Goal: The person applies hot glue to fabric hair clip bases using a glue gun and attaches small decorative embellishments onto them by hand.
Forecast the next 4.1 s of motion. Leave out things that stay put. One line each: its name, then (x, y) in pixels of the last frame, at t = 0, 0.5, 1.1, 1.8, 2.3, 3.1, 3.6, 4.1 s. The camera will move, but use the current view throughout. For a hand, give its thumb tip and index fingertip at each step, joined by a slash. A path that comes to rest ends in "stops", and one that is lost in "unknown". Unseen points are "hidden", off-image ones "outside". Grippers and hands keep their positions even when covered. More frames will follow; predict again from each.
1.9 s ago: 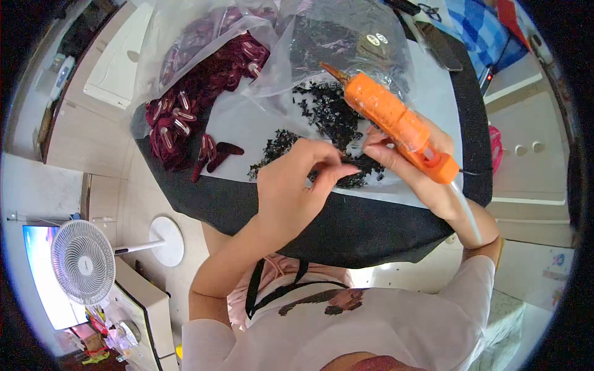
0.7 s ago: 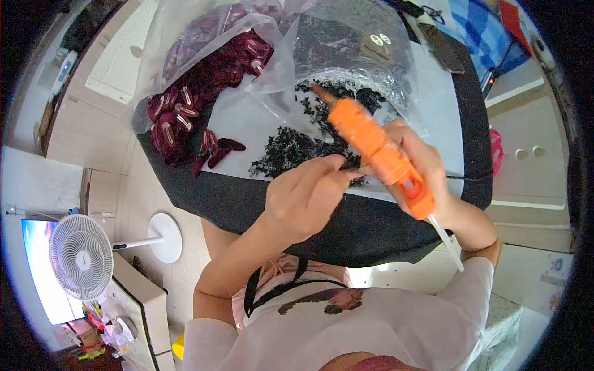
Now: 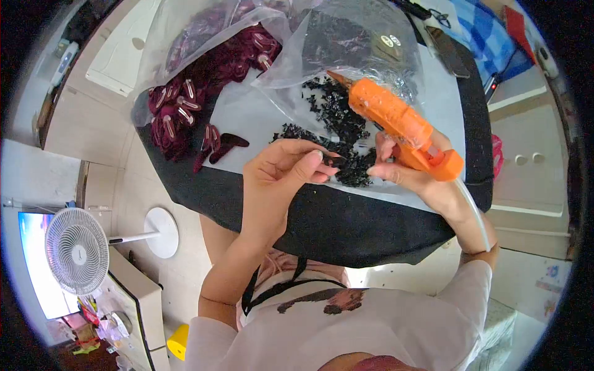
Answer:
orange hot glue gun: (399, 121) (394, 127) (378, 137) (382, 131) (375, 160) (371, 164) (372, 160) (372, 158)
black sparkly embellishment: (333, 161) (322, 154) (315, 156) (303, 151) (290, 141) (294, 144) (296, 144) (298, 145)
left hand: (313, 155)/(317, 146) (306, 156)/(310, 147) (301, 157)/(304, 148) (289, 153)/(290, 142) (281, 146)/(284, 141) (282, 144)/(283, 142) (285, 147)/(285, 143) (290, 150)/(288, 145)
right hand: (377, 172)/(379, 134) (375, 158)/(375, 132) (366, 161)/(375, 141) (372, 156)/(374, 140) (373, 194)/(372, 169) (370, 196)/(376, 176) (371, 193)/(379, 175) (370, 190)/(377, 172)

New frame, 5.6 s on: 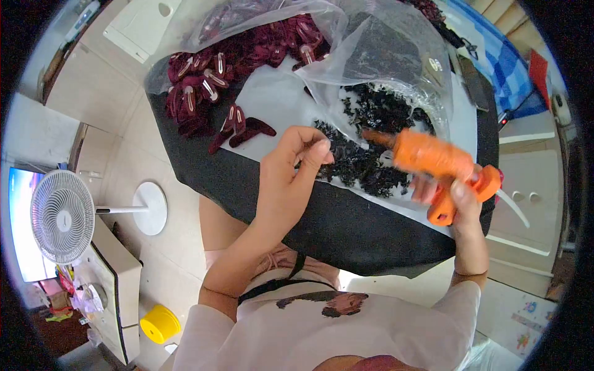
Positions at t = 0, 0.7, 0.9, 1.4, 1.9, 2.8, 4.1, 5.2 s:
orange hot glue gun: (440, 160) (430, 177) (429, 174) (448, 160) (435, 153) (433, 148) (429, 145) (442, 149)
black sparkly embellishment: (334, 147) (408, 221) (409, 219) (420, 199) hidden hidden (399, 167) (383, 163)
burgundy fabric hair clip: (242, 137) (242, 137) (242, 137) hidden hidden (381, 164) (395, 179) (377, 183)
left hand: (324, 143)/(324, 143) (407, 196)/(412, 210) (405, 198)/(415, 216) (282, 135)/(285, 123) (285, 125)/(283, 113) (382, 177)/(387, 153) (396, 174)/(401, 165) (378, 149)/(383, 178)
right hand: (446, 187)/(424, 175) (418, 214)/(413, 193) (413, 216)/(411, 193) (428, 201)/(428, 179) (416, 192)/(418, 166) (418, 183)/(420, 169) (415, 180)/(415, 168) (433, 175)/(423, 150)

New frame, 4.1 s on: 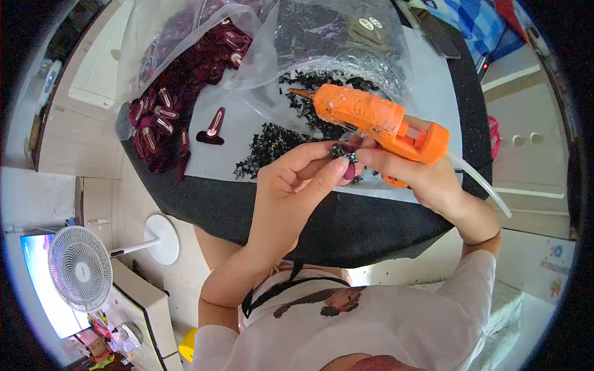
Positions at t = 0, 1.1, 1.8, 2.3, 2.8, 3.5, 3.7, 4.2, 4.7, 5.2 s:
orange hot glue gun: (373, 117) (386, 118) (379, 120) (376, 117) stops
black sparkly embellishment: (343, 152) (313, 156) (314, 148) (314, 143) (315, 147) (308, 168) (310, 146) (307, 145) (289, 156) (290, 152)
burgundy fabric hair clip: (348, 165) (321, 177) (317, 182) (318, 163) (316, 173) (309, 179) (313, 166) (314, 164) (295, 171) (292, 165)
left hand: (339, 162)/(346, 150) (297, 144)/(322, 171) (304, 152)/(320, 175) (299, 144)/(328, 150) (302, 152)/(329, 153) (289, 144)/(318, 162) (290, 140)/(319, 145) (303, 154)/(321, 149) (266, 140)/(300, 160) (277, 143)/(298, 168)
right hand: (365, 163)/(365, 147) (378, 153)/(366, 126) (373, 157)/(361, 128) (369, 155)/(360, 125) stops

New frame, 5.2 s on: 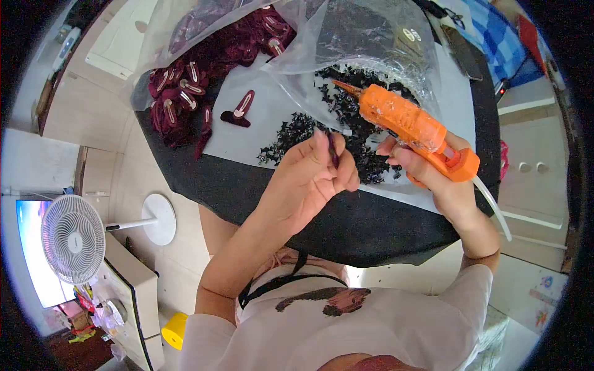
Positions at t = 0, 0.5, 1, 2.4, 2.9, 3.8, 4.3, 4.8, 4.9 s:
orange hot glue gun: (411, 124) (414, 126) (462, 108) (455, 98) (451, 98) (407, 141) (417, 151) (399, 163) (398, 163)
black sparkly embellishment: hidden hidden hidden hidden (352, 123) (379, 166) (312, 129) stops
left hand: (319, 131)/(336, 159) (318, 126)/(343, 143) unknown
right hand: (402, 158)/(393, 127) (404, 160)/(396, 130) (450, 136)/(435, 106) (444, 122)/(427, 101) (440, 124)/(424, 104) (390, 172)/(396, 149) (415, 187)/(408, 169) (395, 201)/(403, 178) (395, 201)/(402, 178)

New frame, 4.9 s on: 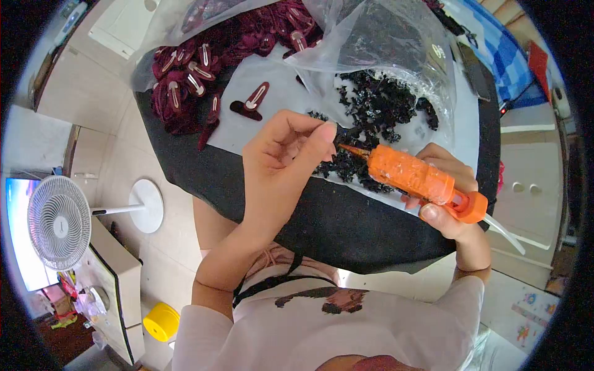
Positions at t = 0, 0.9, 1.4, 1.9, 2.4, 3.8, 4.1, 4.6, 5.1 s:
orange hot glue gun: (420, 178) (422, 175) (425, 171) (426, 170) (427, 171) (430, 170) (428, 180) (439, 162) (433, 155)
black sparkly embellishment: (338, 136) (340, 136) (342, 137) (340, 135) hidden (397, 211) (398, 214) hidden hidden
burgundy fabric hair clip: (256, 96) (256, 96) (256, 96) (256, 96) (256, 96) (256, 96) (256, 96) (256, 96) (266, 87)
burgundy fabric hair clip: (246, 111) (246, 111) (246, 111) (246, 111) (246, 111) (246, 111) (246, 111) (246, 111) (267, 113)
right hand: (415, 215)/(420, 192) (419, 211)/(420, 192) (421, 207)/(422, 191) (423, 204)/(424, 188) (424, 204)/(422, 188) (411, 208)/(411, 181) (410, 216)/(414, 186) (415, 200)/(419, 182) (413, 193)/(418, 177)

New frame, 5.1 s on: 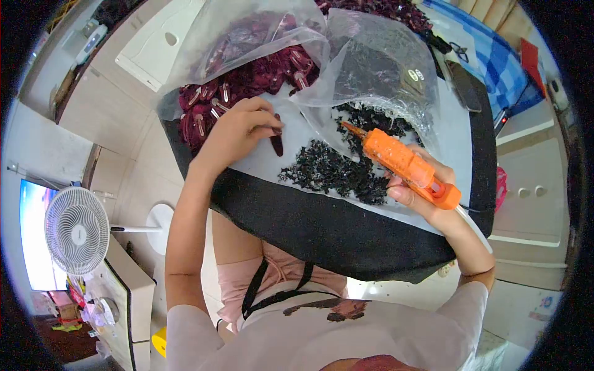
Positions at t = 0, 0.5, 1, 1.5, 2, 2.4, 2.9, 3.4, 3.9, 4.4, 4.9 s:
orange hot glue gun: (407, 163) (410, 153) (410, 152) (408, 152) (417, 150) (418, 149) (412, 151) (411, 150) (411, 150) (413, 152) (406, 168)
black sparkly embellishment: hidden hidden (378, 178) (377, 179) (367, 171) (360, 170) (357, 178) (358, 195) (352, 173) (369, 173) (372, 176)
burgundy fabric hair clip: (276, 121) (348, 180) (380, 187) (380, 186) (372, 185) (365, 184) (360, 188) (350, 198) (352, 187) (367, 192) (371, 190)
left hand: (271, 133)/(276, 125) (345, 178)/(355, 170) (379, 190)/(383, 170) (377, 189)/(383, 174) (364, 175)/(376, 175) (348, 160)/(368, 183) (352, 171)/(359, 192) (352, 170)/(361, 190) (321, 151)/(358, 180) (355, 176)/(375, 176) (365, 182)/(374, 179)
right hand: (391, 195)/(397, 183) (395, 185)/(396, 174) (396, 185)/(398, 173) (396, 185)/(393, 164) (405, 178)/(400, 159) (405, 177)/(401, 153) (401, 179)/(397, 157) (399, 178)/(396, 156) (399, 177)/(396, 156) (401, 181)/(398, 158) (393, 194)/(396, 173)

